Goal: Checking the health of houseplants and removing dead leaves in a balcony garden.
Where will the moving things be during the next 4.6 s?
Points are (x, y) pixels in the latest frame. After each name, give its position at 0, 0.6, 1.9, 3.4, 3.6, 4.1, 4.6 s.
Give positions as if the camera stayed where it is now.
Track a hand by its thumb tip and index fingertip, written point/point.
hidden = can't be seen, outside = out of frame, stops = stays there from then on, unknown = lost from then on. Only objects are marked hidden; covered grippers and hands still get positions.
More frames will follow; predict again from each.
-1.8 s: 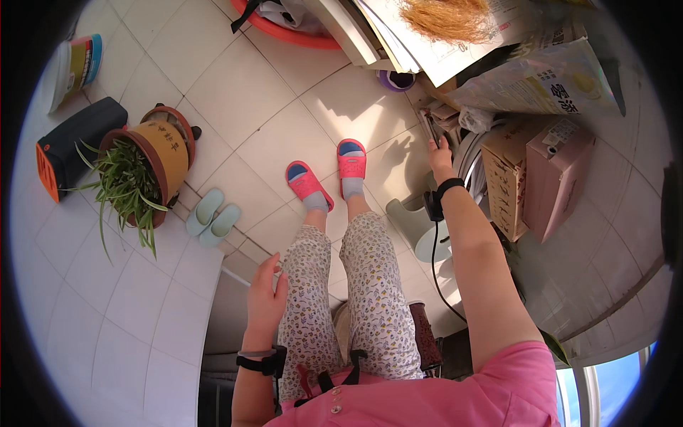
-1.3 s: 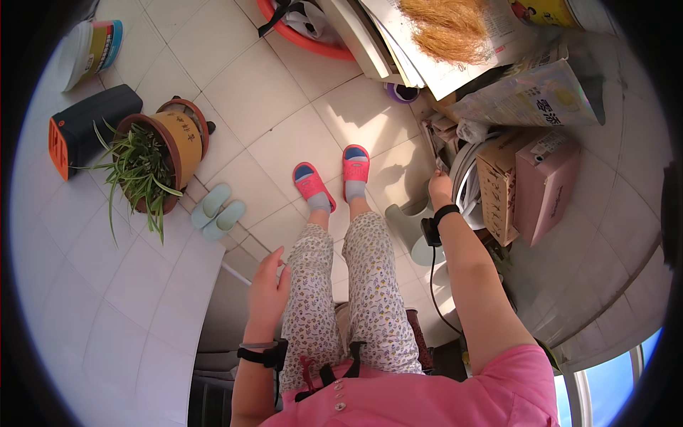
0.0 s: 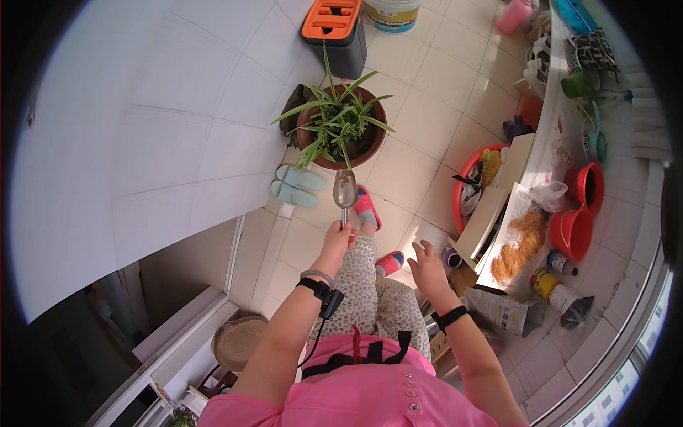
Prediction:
metal garden scoop: (345, 192) (289, 158) (304, 126) (309, 126) (311, 129) hidden hidden
left hand: (351, 225)/(355, 226) (284, 177)/(284, 181) (298, 140)/(300, 136) (309, 140)/(309, 139) (305, 140)/(307, 139) (306, 139)/(305, 141) (303, 135)/(303, 136)
right hand: (411, 261)/(417, 245) (405, 166)/(407, 162) (381, 163)/(385, 164) (377, 161)/(377, 167) stops

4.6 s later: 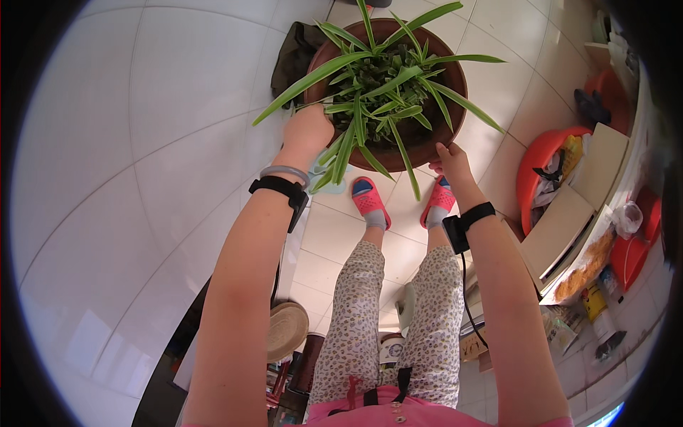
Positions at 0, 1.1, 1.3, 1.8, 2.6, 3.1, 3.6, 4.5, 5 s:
metal garden scoop: hidden (314, 127) (308, 131) (313, 173) (400, 141) (404, 134) (402, 137) (396, 145) (394, 146)
left hand: (323, 114)/(322, 114) (311, 138)/(309, 131) (304, 149)/(304, 141) (287, 214)/(293, 200) (395, 158)/(385, 150) (397, 154)/(393, 143) (384, 157)/(387, 143) (377, 168)/(382, 155) (380, 168)/(382, 155)
right hand: (438, 143)/(436, 149) (455, 184)/(448, 186) (461, 199)/(455, 199) (463, 214)/(460, 211) (437, 141)/(437, 139) (428, 144)/(427, 149) (428, 145)/(426, 149) (431, 145)/(428, 151) (430, 159)/(428, 156)

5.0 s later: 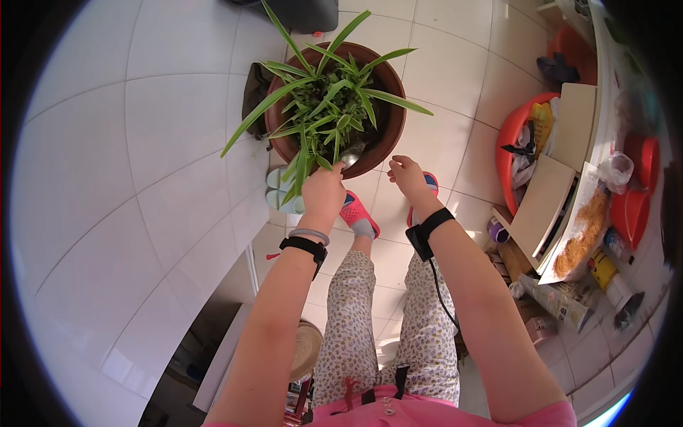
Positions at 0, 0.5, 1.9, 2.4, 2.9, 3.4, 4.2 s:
metal garden scoop: (351, 155) (363, 147) (357, 135) (348, 154) (364, 147) (366, 141) (357, 139)
left hand: (341, 177)/(342, 165) (352, 166)/(350, 156) (348, 148)/(347, 141) (338, 164)/(338, 157) (347, 157)/(348, 149) (355, 149)/(351, 144) (356, 144)/(351, 143)
right hand: (391, 161)/(392, 159) (402, 188)/(402, 182) (422, 203)/(420, 200) (424, 204)/(422, 202) stops

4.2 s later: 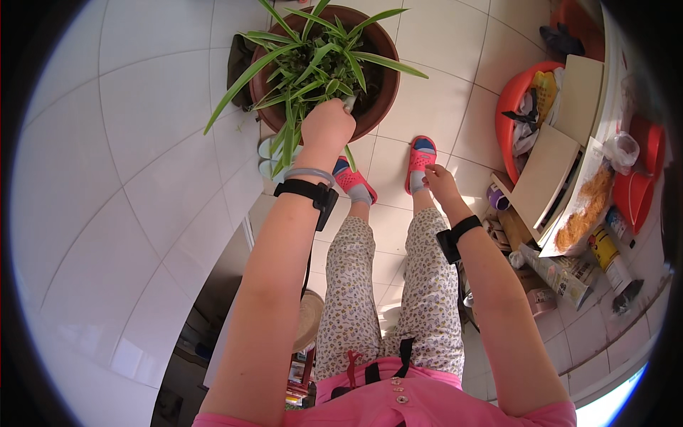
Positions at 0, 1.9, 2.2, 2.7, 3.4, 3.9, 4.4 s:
metal garden scoop: (348, 104) (341, 114) (341, 114) (328, 129) (283, 160) (372, 186) (594, 321)
clump of dead leaves and roots: hidden hidden hidden (343, 107) (308, 117) (459, 151) (608, 317)
left hand: (347, 109)/(342, 108) (339, 125)/(338, 121) (337, 125)/(337, 122) (313, 149)/(321, 141) (267, 203)/(278, 183) (312, 250)/(336, 214) (581, 337)/(583, 318)
right hand: (426, 170)/(424, 168) (375, 99)/(376, 87) (362, 114)/(363, 104) (345, 133)/(338, 113) (282, 186)/(299, 143) (362, 252)/(427, 188) (581, 332)/(599, 318)

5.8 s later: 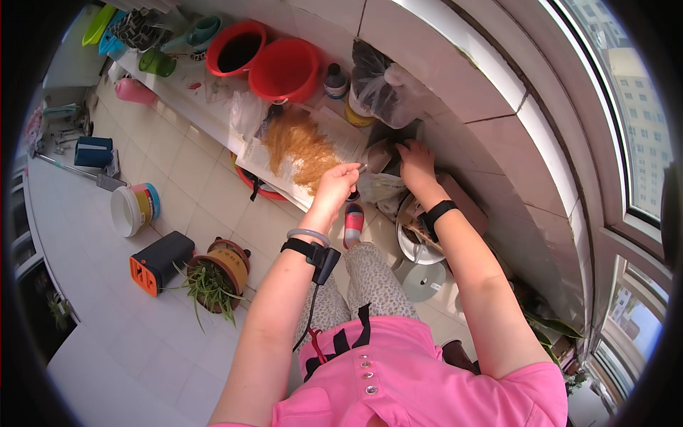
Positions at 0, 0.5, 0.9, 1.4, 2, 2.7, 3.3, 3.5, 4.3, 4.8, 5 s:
metal garden scoop: (377, 159) (370, 164) (367, 163) (364, 164) (362, 165) (360, 170) (336, 224) (327, 255) (284, 297) (246, 318) (232, 322)
left hand: (358, 173)/(360, 168) (347, 182)/(354, 175) (345, 185)/(351, 175) (349, 181)/(355, 173) (342, 187)/(348, 178) (344, 191)/(352, 183) (318, 250)/(327, 237) (309, 277)/(317, 265) (284, 322)/(286, 309) (254, 339)/(254, 329) (240, 340)/(239, 331)
right hand: (403, 161)/(397, 146) (390, 150)/(389, 141) (394, 157)/(389, 143) (404, 149)/(403, 144) (404, 139)/(405, 136) (405, 136)/(407, 134) (402, 191)/(400, 181) (392, 241)/(390, 232) (371, 284)/(366, 277) (282, 292)/(283, 286) (260, 284)/(263, 280)

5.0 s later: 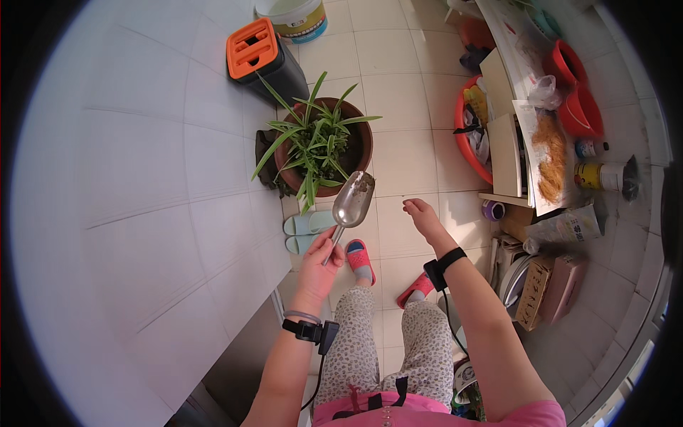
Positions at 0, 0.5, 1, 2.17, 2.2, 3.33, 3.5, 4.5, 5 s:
metal garden scoop: (351, 204) (313, 206) (326, 217) (375, 215) (376, 215) (416, 218) (421, 225) (425, 225) (425, 232)
spider plant in brown pot: (323, 146) (323, 146) (324, 147) (374, 182) (376, 182) stops
dark olive cloth: (268, 162) (268, 162) (268, 162) (268, 162) (268, 162) (268, 162) (268, 162) (296, 157) (297, 156)
left hand: (329, 240)/(338, 227) (295, 239)/(304, 228) (310, 247)/(317, 237) (354, 245)/(359, 236) (355, 245)/(360, 236) (296, 171)/(279, 162) (302, 155)/(275, 145) (268, 160)/(262, 156) (275, 172)/(274, 165)
right hand: (406, 201)/(404, 202) (365, 154)/(376, 167) (365, 152)/(369, 164) (416, 196)/(419, 208) (417, 198)/(420, 210) (408, 242)/(407, 247) (409, 250)/(410, 252) (413, 250)/(415, 249) (414, 255)/(417, 254)

